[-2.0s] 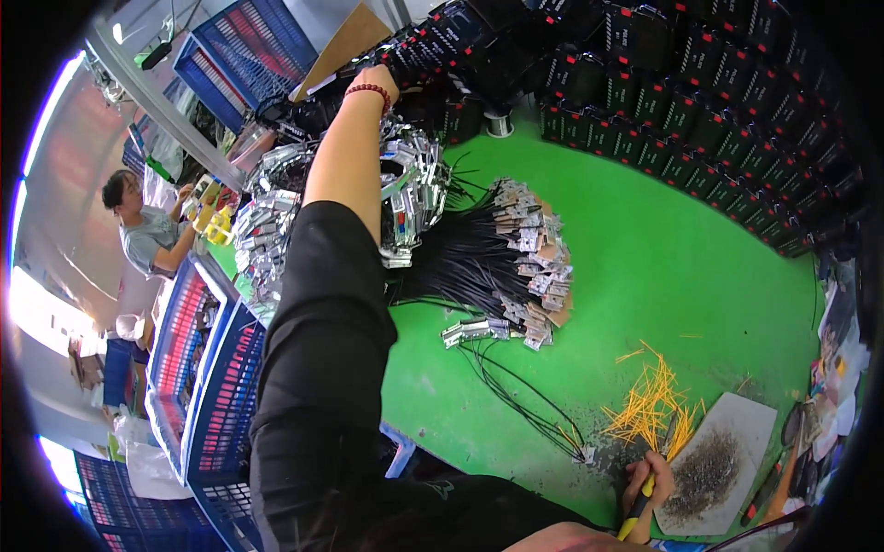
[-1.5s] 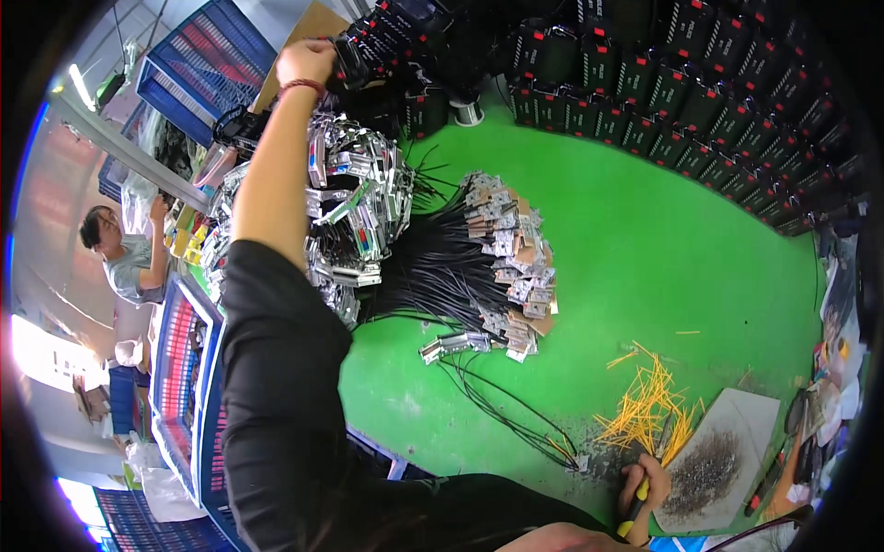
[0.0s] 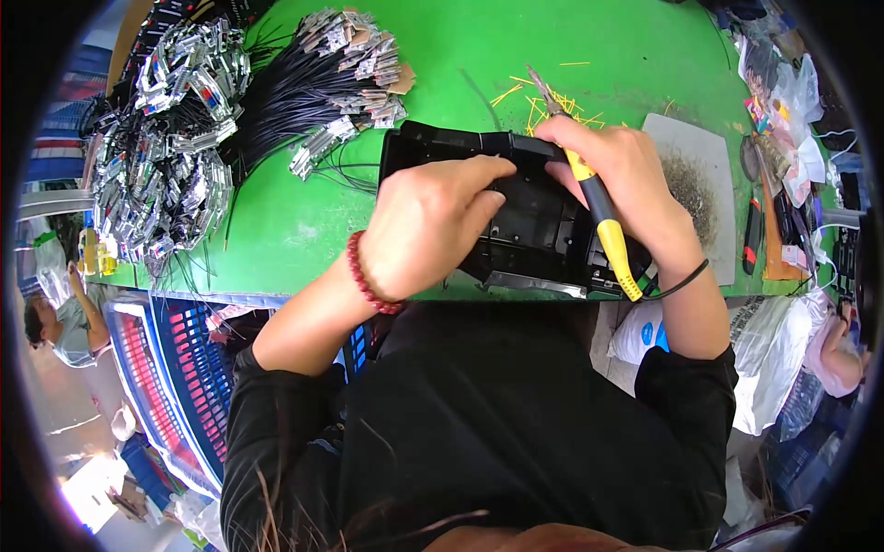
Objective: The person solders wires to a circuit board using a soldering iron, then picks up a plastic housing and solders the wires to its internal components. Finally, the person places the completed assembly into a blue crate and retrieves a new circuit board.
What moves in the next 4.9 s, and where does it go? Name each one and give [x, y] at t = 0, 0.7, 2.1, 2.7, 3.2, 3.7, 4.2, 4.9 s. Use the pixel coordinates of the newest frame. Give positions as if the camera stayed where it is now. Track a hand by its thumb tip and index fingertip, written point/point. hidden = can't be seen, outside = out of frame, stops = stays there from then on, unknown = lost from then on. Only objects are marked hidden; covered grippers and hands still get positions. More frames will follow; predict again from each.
yellow and black soldering iron: [586, 179] [539, 122] [581, 235] [565, 232] [575, 224] [567, 221] [549, 232] [594, 240]
black plastic housing: [518, 214] [460, 134] [449, 150] stops
left hand: [490, 195]/[504, 172] [499, 201]/[501, 193] [507, 206]/[501, 206] [506, 209]/[502, 209] [507, 212]/[503, 206] [508, 214]/[503, 210] stops
right hand: [560, 164]/[550, 137] [515, 93]/[499, 87] [541, 219]/[553, 197] [525, 217]/[530, 196] [528, 214]/[545, 180] [524, 212]/[535, 180] [525, 229]/[521, 199] [569, 225]/[570, 191]

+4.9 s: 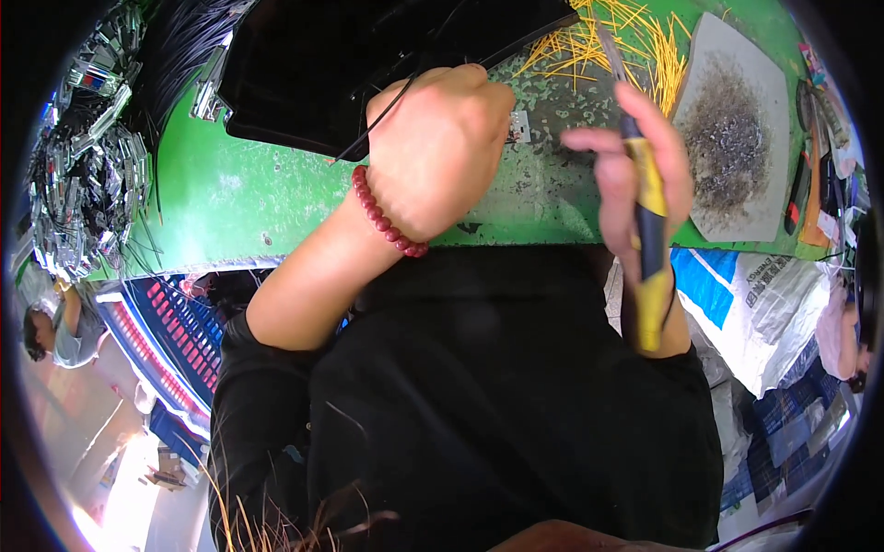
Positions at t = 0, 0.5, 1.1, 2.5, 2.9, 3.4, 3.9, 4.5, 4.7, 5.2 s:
yellow and black soldering iron: [644, 179] [647, 203] [648, 202] [592, 190] [664, 220] [639, 211] [650, 209] [624, 205] [582, 207] [599, 204]
right hand: [608, 152]/[607, 94] [604, 174]/[621, 154] [606, 174]/[623, 157] [545, 162]/[546, 135] [628, 189]/[634, 131] [589, 180]/[616, 166] [604, 182]/[633, 163] [570, 172]/[594, 144] [552, 178]/[539, 164] [556, 181]/[555, 155]

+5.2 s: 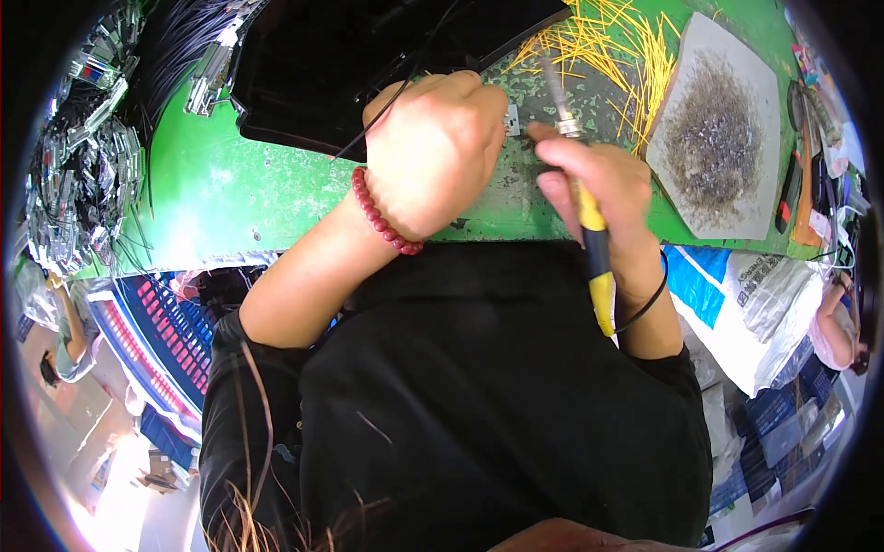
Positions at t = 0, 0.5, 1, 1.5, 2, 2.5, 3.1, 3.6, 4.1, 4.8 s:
yellow and black soldering iron: [586, 199] [678, 240] [757, 258] [768, 243] [760, 254] [644, 192] [649, 193] [650, 188] [647, 178] [626, 159]
left hand: [489, 115]/[480, 121] [487, 113]/[479, 115] [471, 117]/[461, 123] [471, 116]/[462, 122] [483, 115]/[471, 118] [488, 115]/[479, 117] [487, 114]/[478, 118] [489, 117]/[480, 117] [487, 112]/[481, 109] [499, 112]/[495, 111]
right hand: [542, 176]/[541, 150] [645, 225]/[651, 162] [743, 216]/[754, 225] [761, 198]/[765, 207] [749, 212]/[760, 218] [593, 182]/[619, 161] [599, 184]/[625, 160] [603, 173]/[639, 146] [595, 147]/[620, 112] [573, 108]/[591, 85]

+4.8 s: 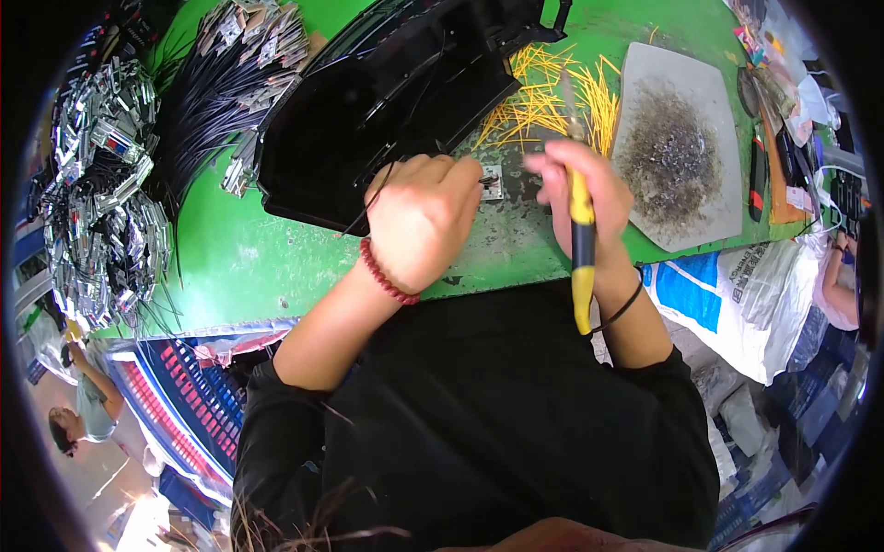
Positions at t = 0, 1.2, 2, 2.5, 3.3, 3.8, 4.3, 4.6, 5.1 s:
yellow and black soldering iron: [580, 201] [540, 219] [591, 207] [584, 215] [619, 226] [611, 244] [606, 243] [616, 244] [615, 240]
left hand: [473, 183]/[470, 184] [453, 209]/[496, 169] [465, 190]/[475, 182] [487, 199]/[485, 197] [481, 183]/[482, 181] stops
right hand: [532, 169]/[540, 148] [512, 210]/[506, 193] [530, 196]/[549, 161] [518, 212]/[543, 165] [606, 213]/[581, 169] [581, 231]/[593, 211] [569, 235]/[580, 216] [585, 236]/[593, 216] [581, 232]/[592, 214]

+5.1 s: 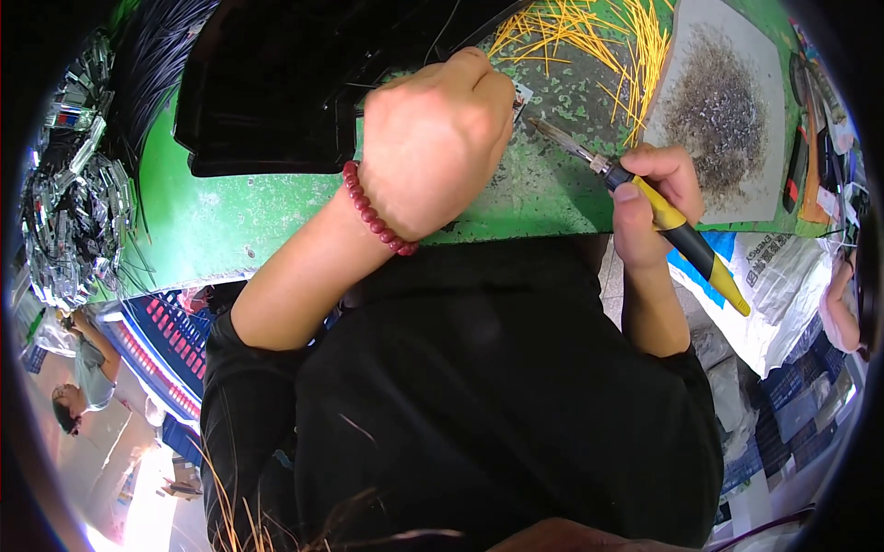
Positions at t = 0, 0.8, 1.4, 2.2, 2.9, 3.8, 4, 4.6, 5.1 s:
yellow and black soldering iron: [652, 203] [650, 194] [658, 193] [564, 139] [746, 138] [625, 130] [616, 130] [612, 124] [576, 142]
black plastic housing: [331, 52] [331, 52] [331, 52] [331, 52] outside [209, 374] [285, 360] [322, 254] hidden
small circuit board with wires and chrome pieces: [518, 101] [518, 101] [518, 101] [425, 101] hidden hidden hidden hidden hidden
left hand: [493, 103]/[490, 106] [490, 106]/[488, 108] [495, 107]/[489, 109] [404, 109]/[417, 34] outside [198, 408]/[200, 410] [278, 377]/[279, 381] [340, 291]/[343, 294] [156, 238]/[147, 237]
right hand: [612, 185]/[627, 165] [606, 171]/[618, 154] [619, 175]/[647, 124] [446, 121]/[490, 61] [715, 58]/[763, 57] [571, 78]/[583, 41] [560, 77]/[568, 42] [560, 75]/[570, 39] [519, 116]/[524, 88]

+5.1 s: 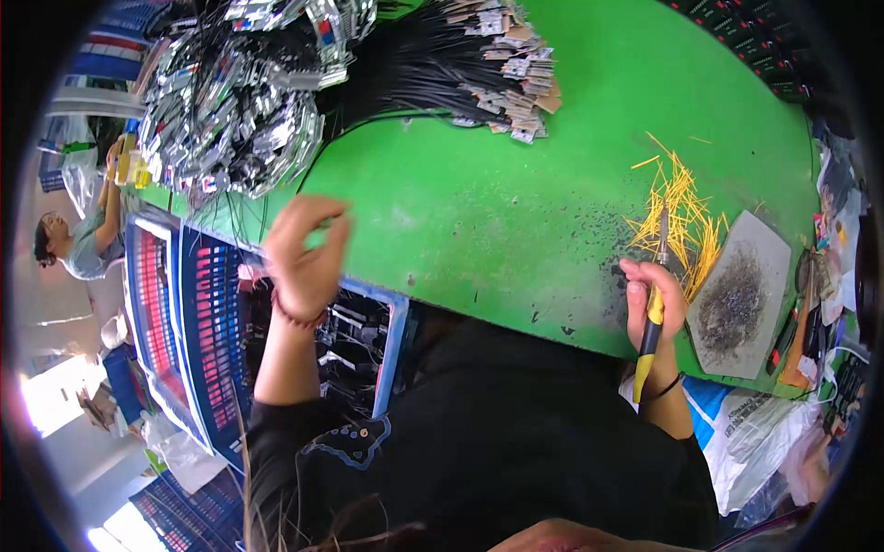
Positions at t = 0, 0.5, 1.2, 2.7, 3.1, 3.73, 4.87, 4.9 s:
yellow and black soldering iron: [656, 304] [672, 296] [639, 293] [735, 366] [696, 331] [666, 343] stops
short yellow wire: hidden hidden hidden [592, 204] [589, 234] [580, 282] stops
left hand: [341, 215]/[341, 209] [574, 146]/[579, 143] [521, 248]/[528, 242] [567, 197]/[568, 192] [558, 209]/[563, 208] [555, 279]/[559, 277] [563, 263]/[566, 258] [567, 256]/[569, 250]
right hand: [631, 280]/[641, 266] [643, 277]/[659, 259] [619, 274]/[630, 257] [734, 351]/[740, 343] [684, 324]/[691, 308] [648, 333]/[657, 321] stops

